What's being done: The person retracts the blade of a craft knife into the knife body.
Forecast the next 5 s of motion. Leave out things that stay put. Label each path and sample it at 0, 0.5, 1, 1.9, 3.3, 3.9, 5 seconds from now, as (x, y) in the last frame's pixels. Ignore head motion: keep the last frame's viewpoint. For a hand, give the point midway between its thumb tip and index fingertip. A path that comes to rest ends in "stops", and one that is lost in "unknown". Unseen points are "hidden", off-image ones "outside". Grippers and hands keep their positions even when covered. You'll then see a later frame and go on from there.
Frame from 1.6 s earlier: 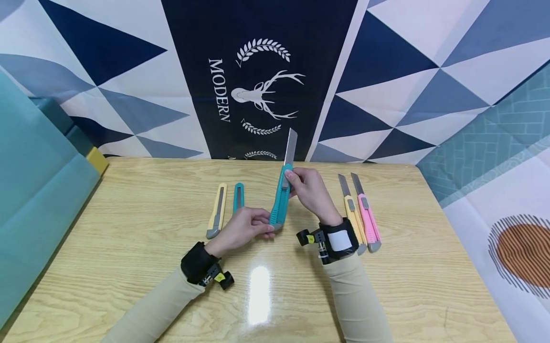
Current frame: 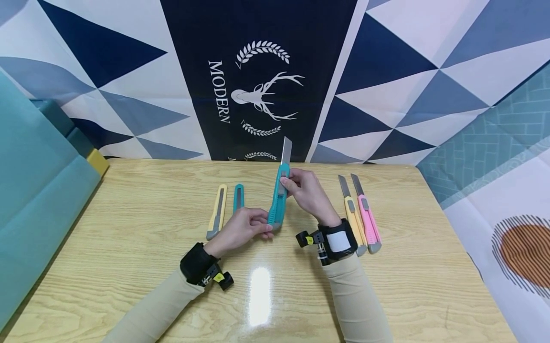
teal craft knife: (279, 195) (277, 192) (277, 191) (276, 190) (274, 187) (274, 184) (272, 183)
left hand: (282, 225) (281, 221) (281, 221) (280, 220) (278, 216) stops

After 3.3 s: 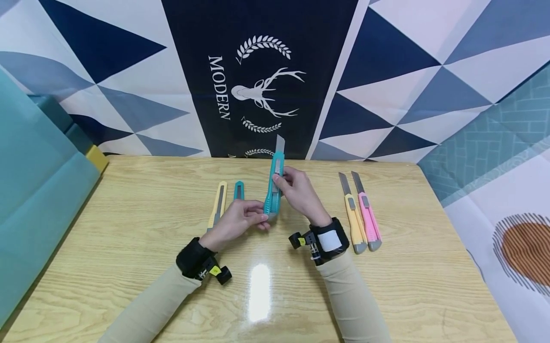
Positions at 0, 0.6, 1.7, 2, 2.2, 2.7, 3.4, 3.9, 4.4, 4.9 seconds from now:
teal craft knife: (274, 185) (274, 181) (273, 181) (272, 181) (272, 182) (270, 180) (268, 176) stops
left hand: (278, 213) (278, 209) (278, 210) (278, 211) (278, 211) (276, 209) (271, 204) stops
right hand: (282, 176) (281, 180) (279, 182) (278, 183) (278, 184) (276, 184) (274, 183) stops

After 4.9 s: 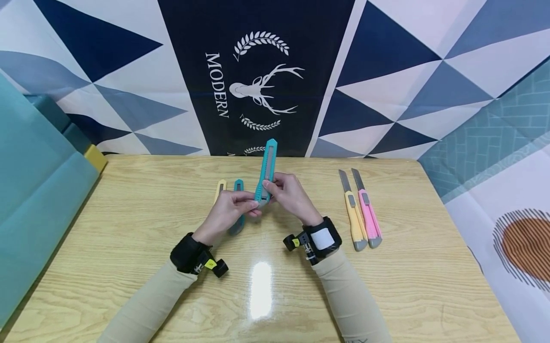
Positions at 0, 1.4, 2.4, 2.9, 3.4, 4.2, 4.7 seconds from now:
teal craft knife: (266, 173) (257, 177) (259, 174) (253, 175) (253, 194) (251, 206) (251, 202)
left hand: (268, 200) (266, 200) (265, 199) (263, 200) (255, 192) stops
right hand: (271, 184) (270, 182) (271, 181) (273, 179) (272, 196) (268, 205) (269, 205)

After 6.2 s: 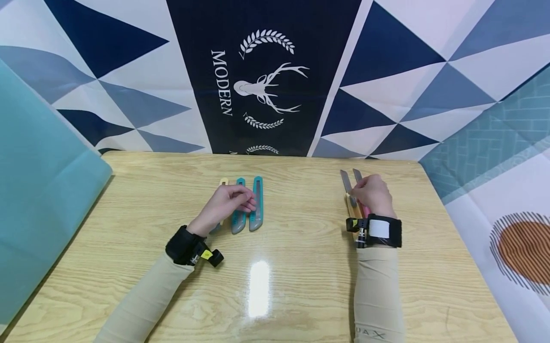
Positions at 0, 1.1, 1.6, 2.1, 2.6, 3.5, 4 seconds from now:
yellow craft knife: (353, 206) (341, 203) (315, 199) (290, 188) stops
pink craft knife: (365, 210) (349, 173) (371, 209) stops
left hand: (261, 196) (265, 196) (274, 203) (286, 213) stops
right hand: (362, 194) (346, 198) (323, 176) (303, 164) stops

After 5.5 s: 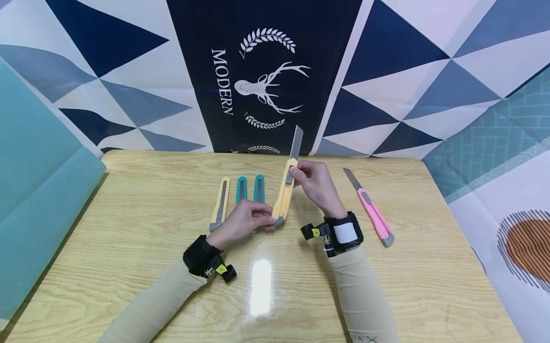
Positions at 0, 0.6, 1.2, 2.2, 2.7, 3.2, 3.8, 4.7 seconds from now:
left hand: (285, 219) (283, 216) (283, 216) (284, 217) (283, 216) (283, 215) (283, 216) (280, 209)

